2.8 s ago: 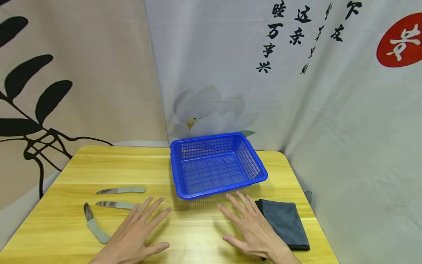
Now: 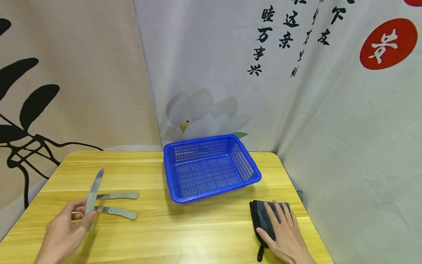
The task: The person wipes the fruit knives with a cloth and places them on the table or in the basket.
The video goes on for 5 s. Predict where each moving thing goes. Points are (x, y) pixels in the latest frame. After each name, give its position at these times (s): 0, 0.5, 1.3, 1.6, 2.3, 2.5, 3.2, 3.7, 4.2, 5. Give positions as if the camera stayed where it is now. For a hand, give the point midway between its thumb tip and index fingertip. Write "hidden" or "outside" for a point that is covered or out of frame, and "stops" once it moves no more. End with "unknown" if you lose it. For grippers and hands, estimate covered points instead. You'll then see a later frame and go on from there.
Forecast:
fruit knife with pale green handle: (92, 198) (140, 186) (176, 185) (179, 185) (191, 187) (194, 191) (195, 194) stops
dark gray cloth: (274, 224) (274, 224) (270, 226) (267, 225) (222, 192) (213, 193) (222, 185) (239, 175) (226, 186) (217, 194)
left hand: (89, 204) (138, 193) (174, 194) (177, 192) (189, 195) (192, 198) (193, 201) (193, 203) (192, 200) (191, 200)
right hand: (256, 215) (259, 212) (251, 216) (249, 214) (210, 190) (201, 190) (208, 181) (225, 170) (216, 183) (203, 193)

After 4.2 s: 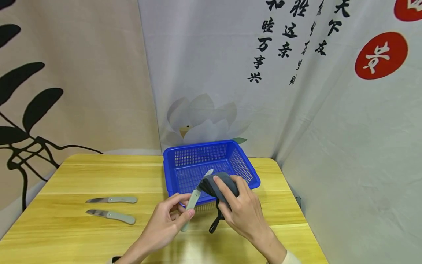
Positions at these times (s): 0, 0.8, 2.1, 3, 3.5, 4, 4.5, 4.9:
dark gray cloth: (226, 190) (218, 197) (234, 183) (213, 198) (222, 188) (233, 179) (224, 190) (214, 199)
right hand: (216, 188) (203, 197) (223, 179) (198, 197) (208, 185) (221, 175) (213, 188) (201, 197)

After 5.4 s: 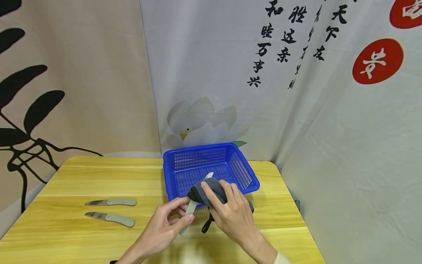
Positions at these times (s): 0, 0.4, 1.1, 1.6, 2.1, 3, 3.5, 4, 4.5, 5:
fruit knife with pale green handle: (194, 202) (196, 202) (194, 199) (194, 202) (195, 202) (188, 195) (188, 193) (187, 197) stops
dark gray cloth: (217, 196) (225, 188) (226, 189) (213, 202) (222, 192) (239, 184) (230, 190) (211, 203) (217, 199) (233, 188)
left hand: (191, 209) (191, 208) (190, 208) (192, 209) (191, 209) (185, 201) (180, 195) (181, 199) stops
right hand: (203, 193) (211, 185) (216, 187) (200, 199) (208, 189) (230, 181) (221, 188) (199, 199) (203, 193) (221, 183)

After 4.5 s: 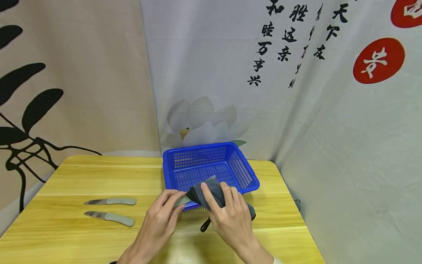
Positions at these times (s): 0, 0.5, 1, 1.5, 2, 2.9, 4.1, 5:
fruit knife with pale green handle: (187, 198) (190, 198) (189, 196) (189, 198) (190, 197) (190, 198) (192, 196) (203, 183)
dark gray cloth: (218, 198) (234, 187) (222, 195) (215, 202) (225, 195) (218, 202) (242, 189) (262, 198)
left hand: (181, 200) (184, 199) (183, 198) (182, 199) (183, 200) (184, 200) (184, 198) (188, 172)
right hand: (203, 192) (222, 182) (210, 192) (199, 197) (211, 189) (203, 197) (230, 183) (249, 191)

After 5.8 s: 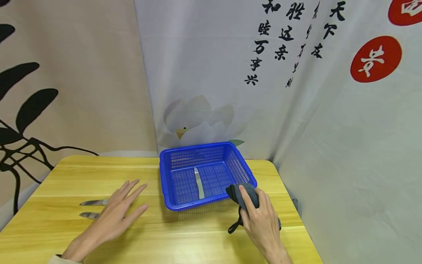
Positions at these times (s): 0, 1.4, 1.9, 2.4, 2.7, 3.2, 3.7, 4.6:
fruit knife with pale green handle: (96, 216) (110, 211) (159, 191) (191, 195) (197, 202) (200, 210) (201, 212) (197, 210)
dark gray cloth: (251, 202) (248, 204) (235, 204) (215, 208) (222, 202) (224, 203) (238, 190) (220, 204)
left hand: (144, 195) (125, 208) (144, 182) (170, 190) (184, 200) (192, 215) (194, 220) (193, 219)
right hand: (239, 196) (236, 198) (225, 199) (202, 202) (208, 200) (207, 200) (223, 186) (205, 201)

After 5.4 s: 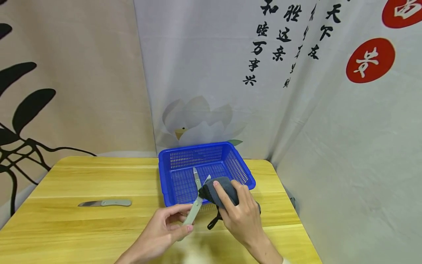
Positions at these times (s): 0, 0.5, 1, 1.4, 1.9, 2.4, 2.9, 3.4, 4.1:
fruit knife with pale green handle: (196, 206) (196, 207) (200, 209) (192, 205) (181, 193) (185, 198) stops
dark gray cloth: (226, 194) (219, 203) (230, 191) (237, 188) (230, 196) (212, 206) (214, 204) (229, 196) (210, 206)
left hand: (191, 215) (192, 217) (193, 217) (187, 213) (174, 197) (177, 200) stops
right hand: (214, 191) (205, 201) (217, 187) (227, 185) (222, 194) (198, 203) (199, 201) (215, 191) (197, 202)

